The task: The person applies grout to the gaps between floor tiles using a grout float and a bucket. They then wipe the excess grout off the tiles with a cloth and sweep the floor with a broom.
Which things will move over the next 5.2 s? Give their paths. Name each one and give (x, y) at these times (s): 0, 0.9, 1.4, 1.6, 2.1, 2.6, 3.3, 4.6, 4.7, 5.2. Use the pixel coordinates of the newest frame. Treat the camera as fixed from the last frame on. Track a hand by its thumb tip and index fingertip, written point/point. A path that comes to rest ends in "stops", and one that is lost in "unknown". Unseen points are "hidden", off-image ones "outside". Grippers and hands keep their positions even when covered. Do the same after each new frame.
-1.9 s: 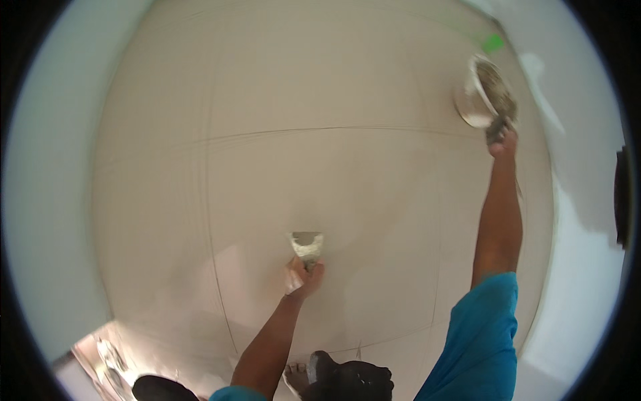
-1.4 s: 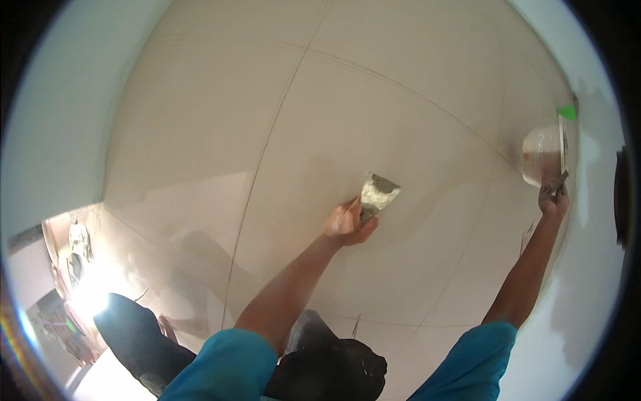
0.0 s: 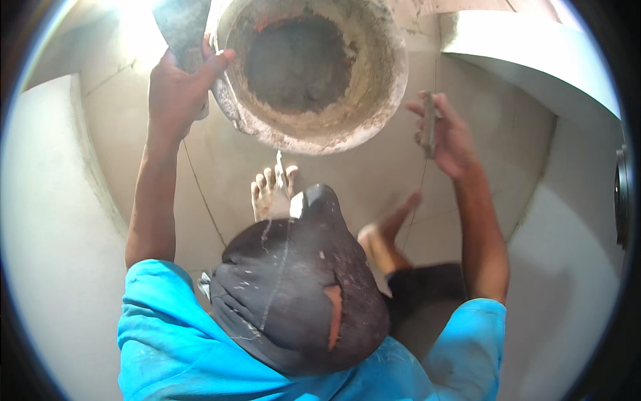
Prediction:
white grout bucket: (306, 68) (294, 128) (273, 130) (272, 97) (271, 41) outside hidden (188, 89) stops
metal putty knife: (184, 30) (182, 100) (168, 105) (159, 104) (153, 69) outside (179, 214) (147, 218) (148, 219) (147, 225)
small rectangular rubber grout float: (429, 124) (255, 100) (252, 114) (267, 121) (426, 175) (412, 128) (343, 156) (185, 133) (164, 149) (192, 141)
left hand: (227, 52)/(211, 60) (225, 112)/(206, 103) (216, 123)/(202, 120) (206, 123)/(191, 113) (195, 71)/(183, 74) outside (202, 220)/(200, 224) (160, 219)/(162, 223) (161, 220)/(162, 222) (162, 226)/(163, 226)
right hand: (432, 100)/(414, 94) (268, 86)/(265, 84) (267, 117)/(252, 110) (285, 118)/(270, 113) (435, 187)/(433, 157) (425, 134)/(421, 116) (351, 154)/(345, 136) (194, 149)/(188, 135) (175, 156)/(163, 145) (186, 146)/(199, 149)

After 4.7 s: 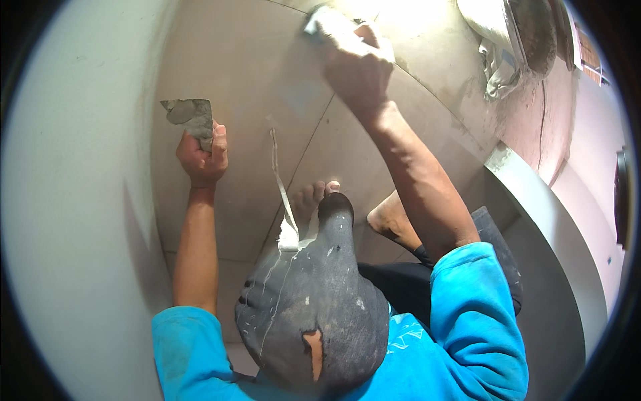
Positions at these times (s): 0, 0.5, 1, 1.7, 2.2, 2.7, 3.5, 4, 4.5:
metal putty knife: (194, 118) (187, 127) (190, 134) (192, 148) (190, 152) (185, 142) (190, 146) (194, 150) (195, 151)
small rectangular rubber grout float: (319, 24) (385, 40) (276, 13) (177, 36) (160, 41) (233, 35) (245, 37) (174, 24) hidden
left hand: (218, 127)/(214, 131) (215, 137)/(212, 138) (208, 143)/(206, 142) (213, 158)/(205, 154) (210, 164)/(202, 161) (209, 155)/(200, 153) (210, 155)/(199, 149) (212, 160)/(205, 155) (213, 162)/(206, 157)
right hand: (329, 42)/(322, 18) (376, 39)/(382, 54) (275, 41)/(269, 14) (191, 32)/(177, 20) (180, 44)/(172, 38) (247, 15)/(234, 27) (244, 45)/(237, 24) (190, 36)/(186, 25) outside

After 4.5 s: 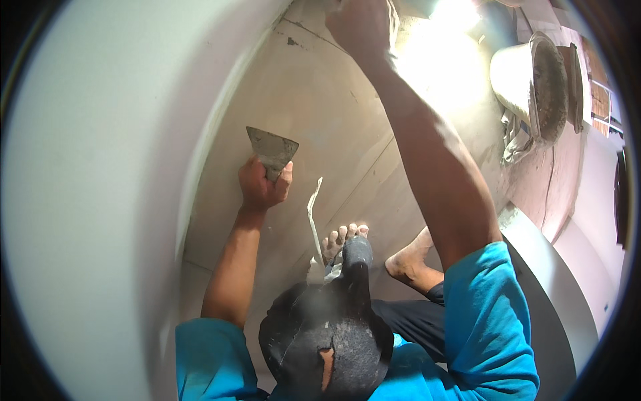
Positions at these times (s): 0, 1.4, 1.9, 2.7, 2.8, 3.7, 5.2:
metal putty knife: (272, 150) (262, 158) (266, 157) (267, 155) (268, 154) (270, 153) (269, 143)
small rectangular rubber grout float: hidden hidden (285, 13) (280, 22) hidden hidden (410, 82)
right hand: (333, 3)/outside outside (311, 21)/(304, 17) (304, 22)/(306, 5) outside outside (409, 93)/(399, 79)

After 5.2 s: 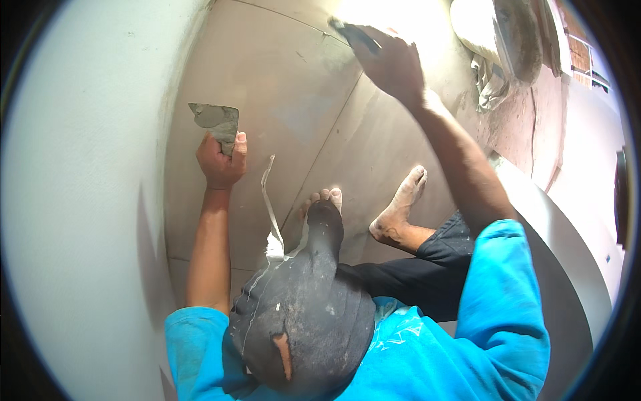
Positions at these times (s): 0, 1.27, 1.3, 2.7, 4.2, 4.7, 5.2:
small rectangular rubber grout float: (353, 35) (354, 68) (353, 64) (361, 44) (262, 21) (286, 33) (310, 47)
right hand: (352, 46)/(340, 35) (357, 60)/(341, 50) (362, 64)/(347, 53) (365, 68)/(357, 54) (261, 28)/(267, 22) (253, 4)/outside (333, 44)/(314, 43)

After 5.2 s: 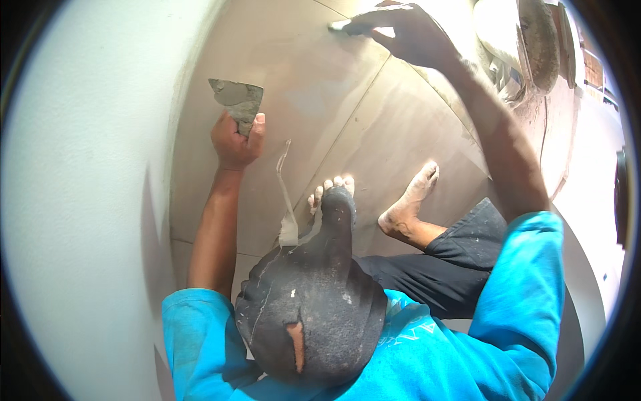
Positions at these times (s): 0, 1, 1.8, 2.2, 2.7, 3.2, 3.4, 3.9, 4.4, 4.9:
metal putty knife: (238, 101) (239, 100) (221, 101) (193, 95) (181, 91) (185, 86) (183, 87) (176, 87) (177, 85) (196, 81)
small rectangular rubber grout float: (346, 27) hidden (401, 65) (396, 62) (446, 83) (418, 87) (450, 87) (427, 92) (405, 78) (468, 122)
left hand: (257, 114)/(251, 111) (257, 113)/(251, 114) (250, 113)/(246, 116) (229, 106)/(225, 114) (215, 106)/(212, 109) (218, 103)/(217, 106) (215, 101)/(214, 104) (208, 102)/(206, 104) (208, 99)/(206, 101) (225, 101)/(222, 106)
right hand: (369, 28)/(350, 24) outside (404, 81)/(404, 68) (418, 77)/(399, 64) (442, 91)/(448, 81) (419, 106)/(418, 92) (441, 93)/(441, 95) (426, 109)/(428, 99) (411, 91)/(413, 78) (467, 124)/(467, 126)

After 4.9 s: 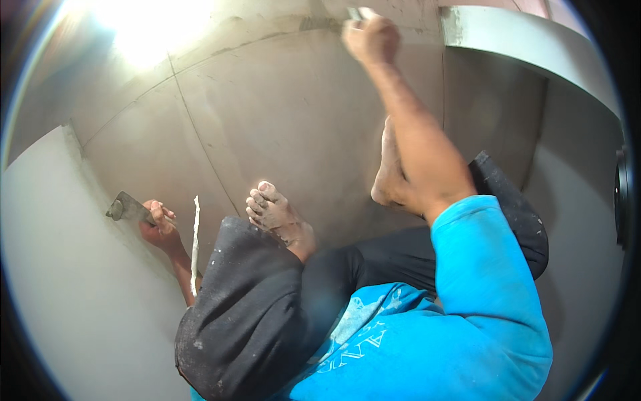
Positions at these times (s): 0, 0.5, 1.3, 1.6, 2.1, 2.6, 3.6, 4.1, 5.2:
metal putty knife: (130, 209) (149, 169) (183, 121) (152, 155) (132, 211) (119, 302) (164, 308) (153, 314) (353, 8)
small rectangular rubber grout float: (356, 16) (315, 29) (219, 76) (468, 13) (451, 39) (446, 37) (423, 41) (403, 49) (393, 66)
left hand: (154, 202)/(158, 204) (176, 176)/(179, 176) (178, 146)/(166, 122) (164, 170)/(164, 160) (104, 309)/(86, 276) (163, 305)/(145, 287) (188, 299)/(212, 316) (192, 305)/(205, 321) (377, 44)/(362, 42)
right hand: (356, 18)/(361, 20) (319, 34)/(323, 29) (243, 54)/(217, 52) (487, 15)/(474, 6) (450, 46)/(454, 44) (441, 43)/(446, 41) (422, 46)/(420, 33) (404, 48)/(404, 47) (407, 60)/(390, 50)

